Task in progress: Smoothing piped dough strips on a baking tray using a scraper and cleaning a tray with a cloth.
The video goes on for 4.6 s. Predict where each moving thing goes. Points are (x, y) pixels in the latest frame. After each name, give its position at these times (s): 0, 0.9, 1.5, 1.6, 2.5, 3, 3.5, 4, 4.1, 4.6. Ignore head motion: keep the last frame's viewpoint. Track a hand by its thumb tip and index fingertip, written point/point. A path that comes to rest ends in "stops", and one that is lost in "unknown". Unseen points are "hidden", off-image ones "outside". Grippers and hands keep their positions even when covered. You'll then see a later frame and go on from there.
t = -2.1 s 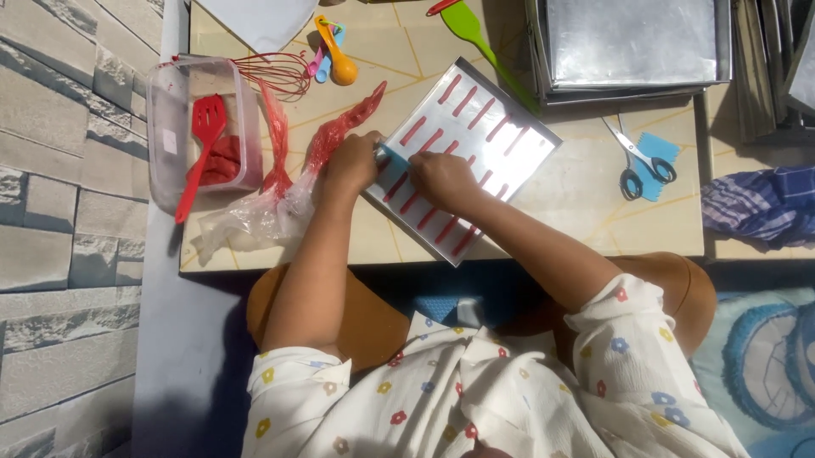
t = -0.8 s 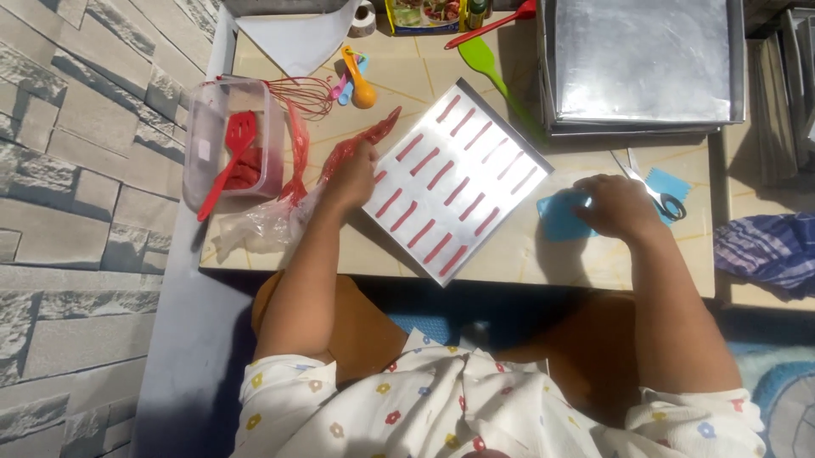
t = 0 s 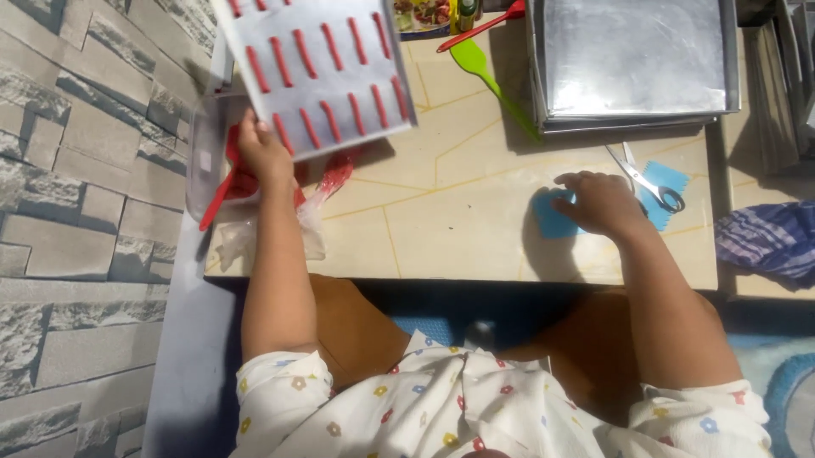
metal tray with red dough strips: (318, 61) (274, 60) (283, 50) (282, 49) (279, 57) stops
blue rounded dough scraper: (556, 214) (558, 213) (556, 212) (572, 209) stops
empty metal baking tray: (633, 51) (633, 51) (633, 51) (633, 51) (635, 58) (654, 50) (639, 67) (467, 166) (461, 182) (450, 201)
left hand: (260, 121)/(250, 107) (292, 89)/(272, 94) (307, 84)/(300, 84) (307, 88)/(304, 87) (331, 139)/(321, 123) (344, 144)/(336, 125) (343, 141)/(339, 126) (350, 144)/(349, 131) (358, 146)/(357, 135) (378, 161)/(379, 150)
right hand: (561, 200)/(561, 183) (557, 205)/(556, 189) (562, 194)/(557, 178) (562, 190)/(559, 176) (607, 126)/(597, 113) (638, 107)/(626, 98) (611, 118)/(603, 126) (508, 217)/(503, 220) (517, 229)/(509, 232) (510, 246)/(509, 248)

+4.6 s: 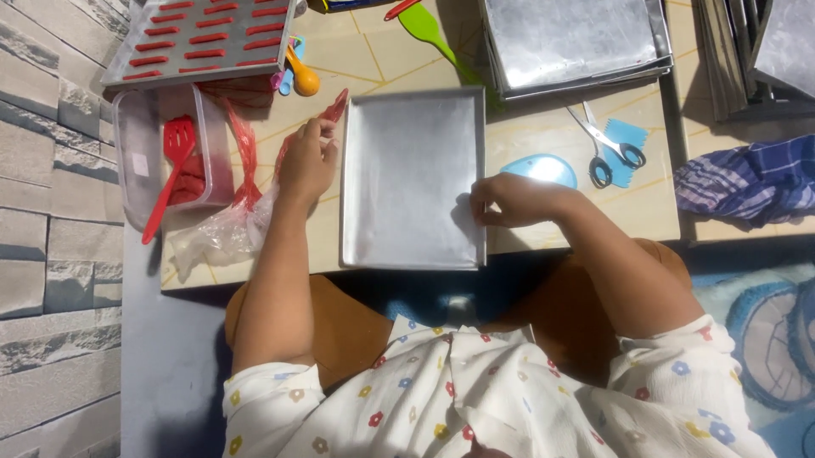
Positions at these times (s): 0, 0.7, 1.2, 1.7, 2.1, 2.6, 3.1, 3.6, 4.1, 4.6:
empty metal baking tray: (414, 179) (437, 187) (440, 189) (432, 189) (426, 180) (435, 187) (437, 187) (433, 186) (438, 186) (442, 185)
blue checkered cloth: (746, 182) (746, 182) (777, 184) (786, 128) (430, 216) (381, 191) (375, 162) (404, 145) (426, 134) (409, 175)
left hand: (333, 144)/(332, 131) (343, 152)/(342, 137) (351, 159)/(349, 138) (351, 158)/(347, 137) (350, 157)/(346, 133) (342, 140)/(354, 130) (351, 136)/(352, 132) (343, 137)/(350, 134) (356, 131)/(353, 130) (361, 128)/(361, 131)
right hand: (481, 219)/(480, 221) (629, 120)/(629, 96) (701, 180)/(757, 156) (786, 148)/(805, 141) (485, 212)/(459, 187) (381, 200)/(369, 173) (367, 168)/(358, 144) (405, 143)/(410, 115) (426, 132)/(451, 102) (405, 187)/(410, 148)

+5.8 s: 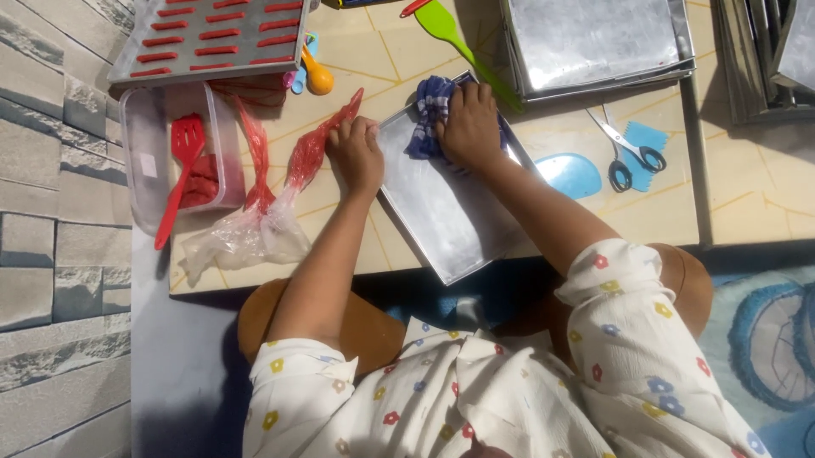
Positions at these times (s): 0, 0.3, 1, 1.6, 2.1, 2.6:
blue checkered cloth: (443, 117) (431, 172) (456, 159) (453, 143) (472, 195) (429, 185)
right hand: (436, 120)/(454, 94) (418, 186)/(422, 142) (450, 168)/(471, 132) (435, 152)/(473, 120) (459, 198)/(490, 165) (414, 198)/(423, 157)

